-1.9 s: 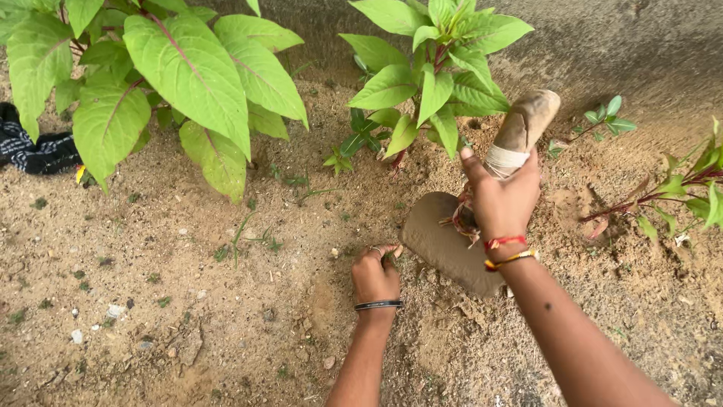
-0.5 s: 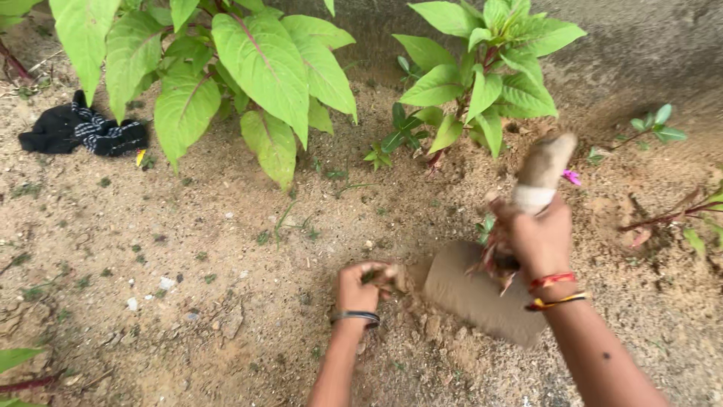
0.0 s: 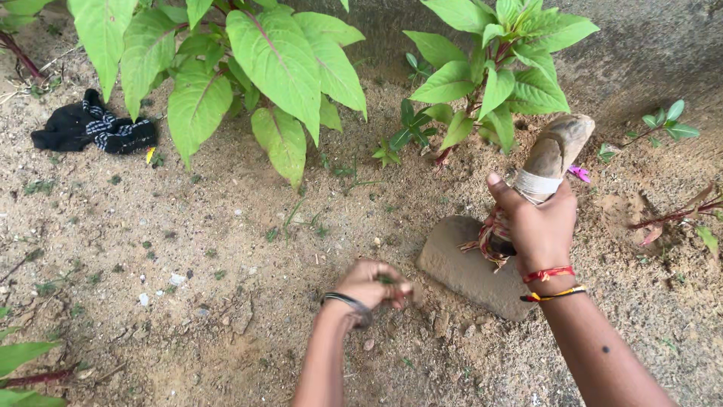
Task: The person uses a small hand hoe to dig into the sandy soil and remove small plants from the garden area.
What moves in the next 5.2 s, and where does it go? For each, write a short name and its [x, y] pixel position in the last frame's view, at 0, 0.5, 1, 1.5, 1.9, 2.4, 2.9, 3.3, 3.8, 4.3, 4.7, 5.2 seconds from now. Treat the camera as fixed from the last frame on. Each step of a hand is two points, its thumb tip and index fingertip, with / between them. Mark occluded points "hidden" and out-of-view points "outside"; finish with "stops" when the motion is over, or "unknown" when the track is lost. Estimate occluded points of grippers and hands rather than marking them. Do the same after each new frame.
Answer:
small hand hoe with wooden handle: [505, 230] [485, 239] [460, 256] [445, 256] [501, 233] [490, 209] [448, 206] [477, 221] [470, 224] [444, 205] [459, 227] [489, 238]
small bunch of green weeds: [385, 279] [375, 279] [363, 278] [354, 274] [373, 245] [372, 241] [362, 242] [360, 252] [368, 251] [367, 255] [362, 262] [366, 270]
left hand: [407, 285]/[409, 286] [396, 282]/[384, 284] [378, 280]/[372, 280] [366, 276]/[361, 274] [378, 241]/[380, 240] [372, 240]/[378, 234] [369, 240]/[371, 232] [378, 250]/[365, 250] [365, 250]/[371, 246] [365, 251]/[373, 243] [376, 261]/[380, 258] [379, 271]/[379, 273]
right hand: [491, 177]/[516, 179] [473, 188]/[499, 188] [443, 206]/[478, 197] [442, 207]/[472, 207] [513, 176]/[544, 181] [503, 159]/[534, 164] [445, 154]/[476, 144] [470, 167]/[500, 163] [462, 171]/[495, 165] [444, 146]/[478, 138] [450, 171]/[474, 167] [493, 188]/[519, 187]

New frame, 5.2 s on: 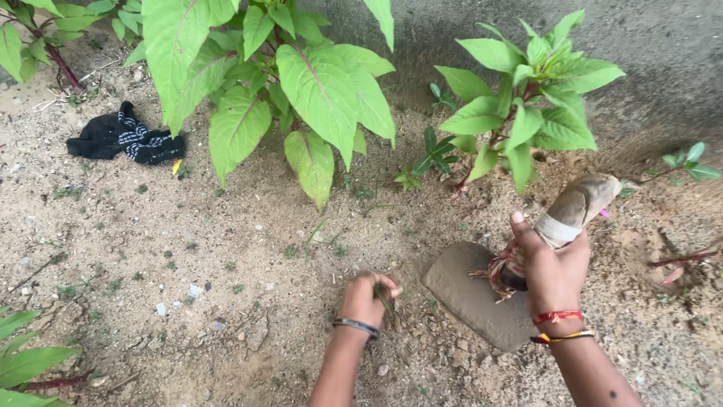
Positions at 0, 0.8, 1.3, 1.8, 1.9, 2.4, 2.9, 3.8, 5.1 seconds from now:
small hand hoe with wooden handle: [512, 267] [534, 280] [527, 287] [534, 300] [533, 300] [628, 305] [634, 261] [576, 247] [551, 237]
small bunch of green weeds: [381, 291] [425, 301] [404, 299] [381, 273] [377, 270] [412, 274] [475, 231] [459, 227] [440, 226]
left hand: [394, 293]/[394, 294] [428, 307]/[431, 305] [411, 299]/[414, 291] [391, 272]/[393, 269] [395, 269]/[397, 267] [415, 255]/[426, 247] [471, 239]/[477, 220] [467, 229]/[465, 227] [439, 228]/[442, 222]
right hand: [517, 217]/[543, 217] [548, 225]/[569, 229] [527, 229]/[542, 234] [535, 249]/[542, 253] [536, 257]/[538, 258] [711, 251]/[696, 252] [691, 202]/[689, 209] [609, 203]/[619, 205] [584, 195]/[590, 201]

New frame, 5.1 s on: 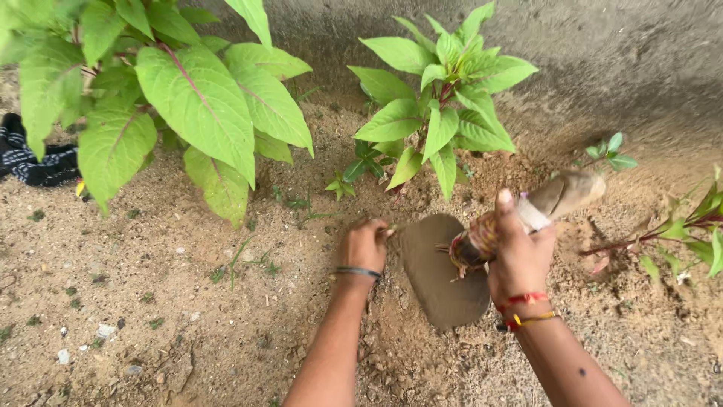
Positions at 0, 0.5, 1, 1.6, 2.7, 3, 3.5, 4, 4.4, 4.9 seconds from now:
small hand hoe with wooden handle: [480, 242] [606, 250] [574, 220] [561, 242] [505, 209] [492, 192] [540, 234] [440, 278] [408, 287] [402, 327]
small bunch of green weeds: [384, 233] [385, 236] [416, 210] hidden hidden hidden hidden hidden hidden hidden
left hand: [383, 235]/[386, 229] [405, 230]/[393, 236] [425, 210]/[427, 208] [433, 178]/[427, 164] [439, 158]/[435, 142] [435, 164]/[434, 151] [423, 203]/[416, 204] [258, 215]/[241, 220] [299, 241]/[298, 245] [306, 223]/[309, 222]
right hand: [508, 198]/[514, 204] [713, 217]/[680, 219] [645, 210]/[597, 202] [594, 267]/[576, 263] [505, 227]/[499, 227] [492, 214]/[491, 212] [548, 271]/[563, 241] [462, 301]/[458, 280] [429, 317]/[431, 296] [437, 334]/[426, 326]

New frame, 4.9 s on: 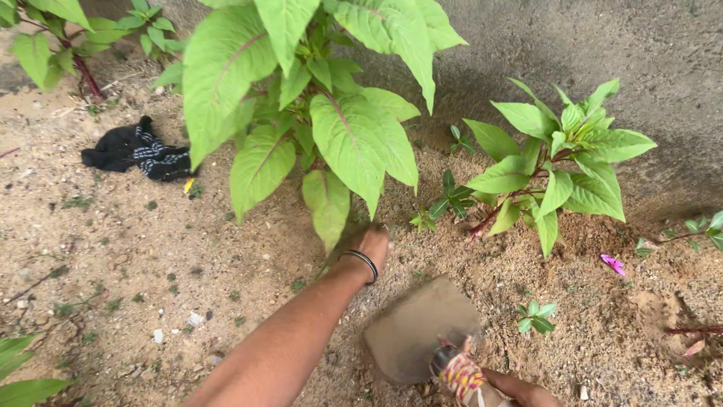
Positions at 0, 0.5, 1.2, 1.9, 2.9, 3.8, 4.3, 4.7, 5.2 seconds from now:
small hand hoe with wooden handle: [454, 367] [435, 296] [434, 328] [413, 304] [406, 290] [386, 257] [450, 318] [444, 322] [422, 328]
left hand: [372, 247]/[374, 247] [368, 249]/[369, 243] [359, 224]/[357, 216] [365, 210]/[360, 208] [359, 215]/[361, 200] [363, 209]/[363, 191] [338, 240]/[331, 238] [357, 299]/[339, 273] [328, 294]/[341, 286]
right hand: [493, 382]/[478, 371] [437, 320]/[443, 312] [429, 356]/[440, 340] [428, 327]/[426, 322] [415, 304]/[420, 304] [389, 268]/[392, 285] [465, 364]/[477, 315] [454, 369]/[472, 323] [429, 372]/[447, 329]

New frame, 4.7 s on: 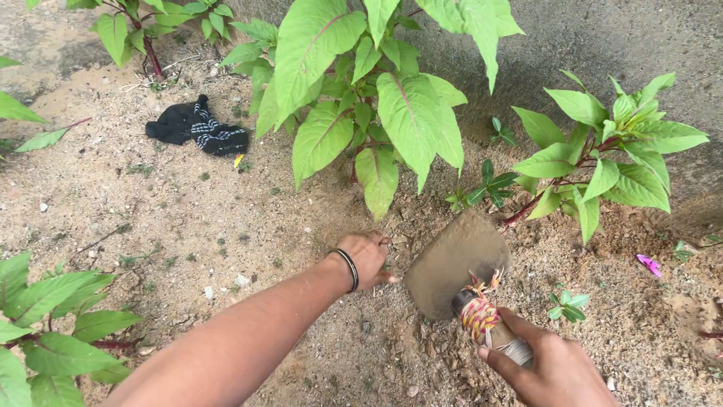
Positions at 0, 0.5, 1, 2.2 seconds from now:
small hand hoe with wooden handle: [477, 308] [453, 312] [449, 306] [440, 271]
left hand: [389, 281]/[372, 256] [360, 275]/[372, 268] [337, 256]/[344, 253] [367, 281]/[358, 270]
right hand: [486, 351]/[505, 311] [460, 353]/[478, 316] [453, 346]/[475, 310] [486, 197]/[495, 192]

